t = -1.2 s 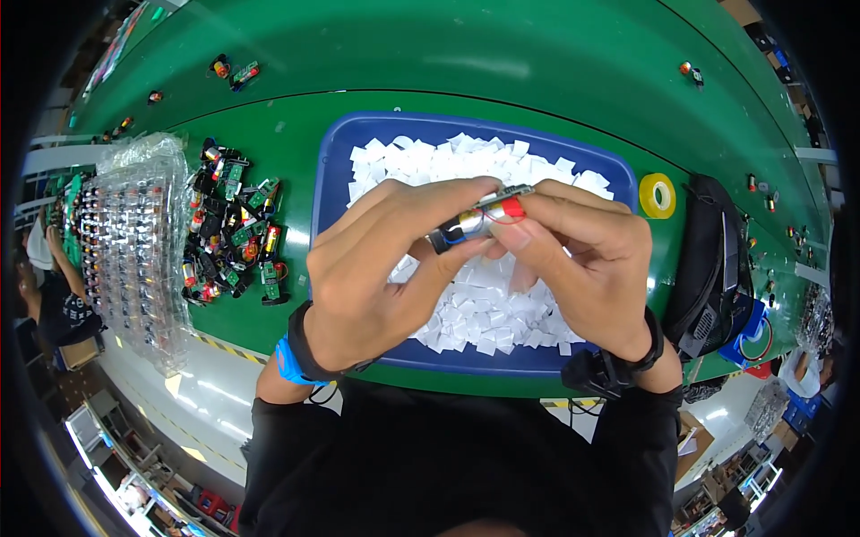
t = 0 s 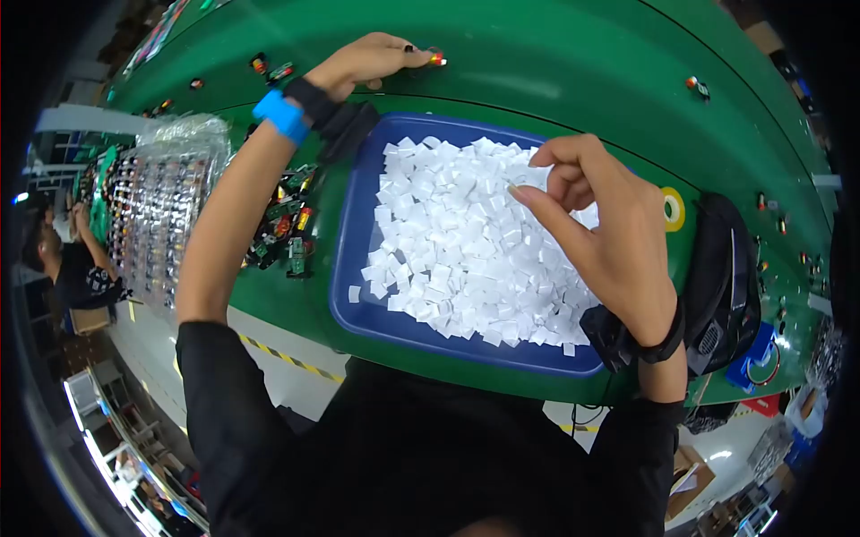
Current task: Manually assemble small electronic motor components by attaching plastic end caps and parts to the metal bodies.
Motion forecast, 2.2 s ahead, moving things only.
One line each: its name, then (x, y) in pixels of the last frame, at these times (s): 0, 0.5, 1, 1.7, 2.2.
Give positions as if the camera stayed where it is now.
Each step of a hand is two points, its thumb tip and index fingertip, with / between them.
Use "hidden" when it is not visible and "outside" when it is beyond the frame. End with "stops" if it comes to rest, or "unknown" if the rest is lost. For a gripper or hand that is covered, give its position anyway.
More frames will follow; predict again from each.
circuit board assembly with red-capped metal cylinder: hidden hidden (426, 180) (498, 171) (502, 176)
small white adhesive square: (528, 177) (545, 172) (474, 191) (508, 190) (553, 172)
left hand: (436, 60)/(421, 62) (302, 188)/(284, 174) (401, 206)/(415, 132) (459, 156)/(484, 163) (489, 203)/(485, 183)
right hand: (532, 195)/(553, 166) (546, 183)/(559, 161) (495, 244)/(509, 211) (532, 211)/(532, 194) (565, 167)/(569, 154)

